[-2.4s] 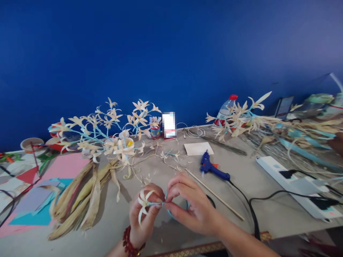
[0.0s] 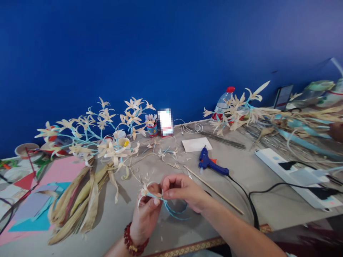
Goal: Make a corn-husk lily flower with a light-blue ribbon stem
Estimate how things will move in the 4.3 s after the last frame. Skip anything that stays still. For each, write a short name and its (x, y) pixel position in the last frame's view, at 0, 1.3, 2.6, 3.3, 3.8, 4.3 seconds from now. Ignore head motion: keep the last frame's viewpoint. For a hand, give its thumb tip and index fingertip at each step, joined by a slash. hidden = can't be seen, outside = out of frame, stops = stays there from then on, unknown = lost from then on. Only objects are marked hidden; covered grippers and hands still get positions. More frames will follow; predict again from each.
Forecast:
corn-husk lily with blue-wrapped stem: (147, 193) (149, 186) (149, 184) (153, 185) (153, 187) (156, 192)
left hand: (157, 198)/(155, 200) (157, 194)/(156, 193) (156, 191)/(156, 190) (160, 192)/(160, 190) (159, 191)/(159, 188) (161, 194)/(159, 187)
right hand: (163, 197)/(166, 193) (168, 188)/(164, 188) (162, 194)/(162, 193) (165, 196)/(166, 192) (166, 197)/(167, 190) (163, 195)/(168, 191)

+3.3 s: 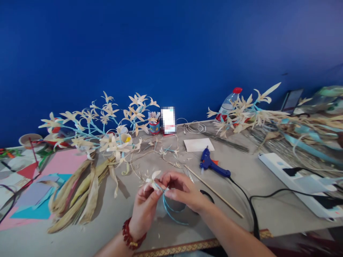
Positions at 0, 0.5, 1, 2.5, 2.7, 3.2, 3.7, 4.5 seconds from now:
corn-husk lily with blue-wrapped stem: (153, 182) (154, 184) (156, 189) (147, 182) (148, 183) (147, 185) (146, 178) (145, 183)
left hand: (161, 190)/(160, 188) (159, 188)/(159, 186) (161, 192)/(160, 184) (155, 185)/(156, 185) (155, 185)/(155, 186) (155, 186)/(156, 189) (152, 180)/(151, 181) (153, 184)/(152, 186)
right hand: (165, 194)/(166, 190) (166, 195)/(167, 188) (164, 193)/(168, 189) (165, 191)/(163, 186) (165, 191)/(163, 186) (165, 192)/(164, 187) (166, 195)/(158, 191) (164, 188)/(159, 187)

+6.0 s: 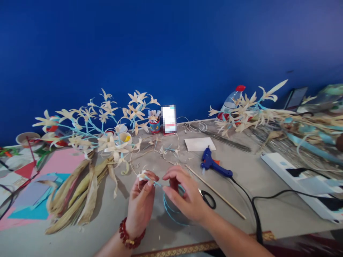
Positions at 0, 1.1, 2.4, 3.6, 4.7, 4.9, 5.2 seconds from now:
corn-husk lily with blue-wrapped stem: (145, 178) (144, 176) (150, 183) (152, 180) (153, 179) (150, 178) (150, 176)
left hand: (152, 181)/(152, 181) (151, 179)/(148, 179) (158, 186)/(156, 184) (159, 186)/(159, 181) (158, 185)/(158, 183) (156, 183)/(156, 183) (154, 182)/(154, 183)
right hand: (167, 187)/(164, 183) (163, 186)/(163, 189) (166, 184)/(165, 189) (163, 185)/(166, 188) (162, 185)/(165, 189) (169, 171)/(171, 179) (179, 162)/(182, 174)

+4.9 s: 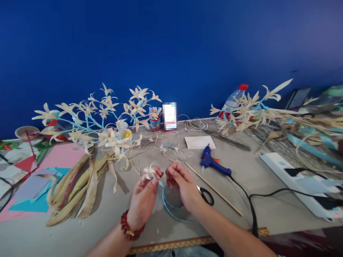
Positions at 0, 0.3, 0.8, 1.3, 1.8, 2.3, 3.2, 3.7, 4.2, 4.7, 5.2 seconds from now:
blue hot glue gun: (211, 161) (211, 161) (211, 161) (211, 161) (210, 161) (214, 155) (199, 199) (198, 198) (198, 197) (198, 197) (197, 192)
left hand: (156, 179)/(157, 179) (155, 178)/(154, 178) (154, 177)/(154, 176) (155, 177)/(154, 173) (155, 176)/(152, 172) (154, 175)/(153, 174) (156, 181)/(153, 177) (157, 181)/(153, 178) (157, 180)/(154, 178) (156, 179)/(153, 176) (155, 181)/(154, 179)
right hand: (170, 168)/(171, 175) (180, 159)/(183, 171) unknown

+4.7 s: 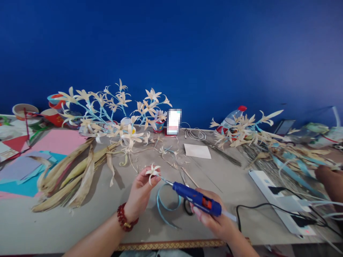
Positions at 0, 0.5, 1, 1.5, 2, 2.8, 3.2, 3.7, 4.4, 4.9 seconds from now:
corn-husk lily with blue-wrapped stem: (153, 172) (153, 174) (148, 170) (147, 166) (149, 168) (151, 169) (151, 170) (151, 172) stops
blue hot glue gun: (197, 198) (196, 194) (207, 167) stops
thin wooden stick: (194, 183) (194, 183) (194, 183) (207, 192) (190, 191) (183, 190) (180, 187) (182, 188) (186, 192) (184, 199)
left hand: (160, 177)/(156, 173) (159, 178)/(158, 176) (153, 174)/(154, 174) (153, 172)/(153, 171) (155, 173)/(153, 172) (156, 175)/(153, 171) (157, 174)/(155, 173) (158, 176)/(157, 175) (159, 177)/(159, 179) (159, 177)/(159, 180)
right hand: (194, 208)/(193, 208) (194, 204)/(193, 204) (209, 173)/(210, 166) (200, 187)/(201, 188) (195, 200)/(188, 193) (187, 197)/(181, 192) (186, 195)/(178, 188) (186, 196)/(180, 191) (185, 195)/(178, 194) (178, 201)/(174, 205)

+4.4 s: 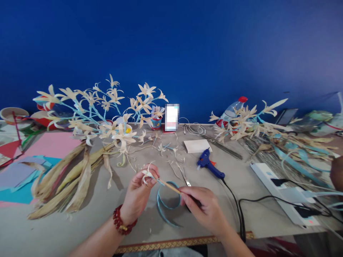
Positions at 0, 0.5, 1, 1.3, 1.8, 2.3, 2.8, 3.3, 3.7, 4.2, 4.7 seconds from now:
thin wooden stick: (185, 196) (183, 202) (184, 201) (183, 202) (188, 195) (186, 199) (193, 206) (211, 189) (218, 198) stops
left hand: (156, 179)/(156, 180) (157, 179)/(156, 182) (156, 179)/(157, 180) (157, 180)/(158, 181) (157, 177)/(157, 179) (158, 179)/(158, 179) (156, 176)/(155, 175) (156, 174)/(154, 175) (158, 177)/(157, 176) (164, 183)/(163, 182) (155, 175)/(155, 173)
right hand: (184, 195)/(178, 194) (177, 202)/(174, 205) (180, 197)/(180, 204) (180, 198)/(179, 206) (186, 195)/(181, 196) (182, 196)/(178, 204) (191, 203)/(184, 208) (205, 185)/(203, 181) (167, 188)/(167, 191) (183, 193)/(184, 200) (195, 180)/(194, 183)

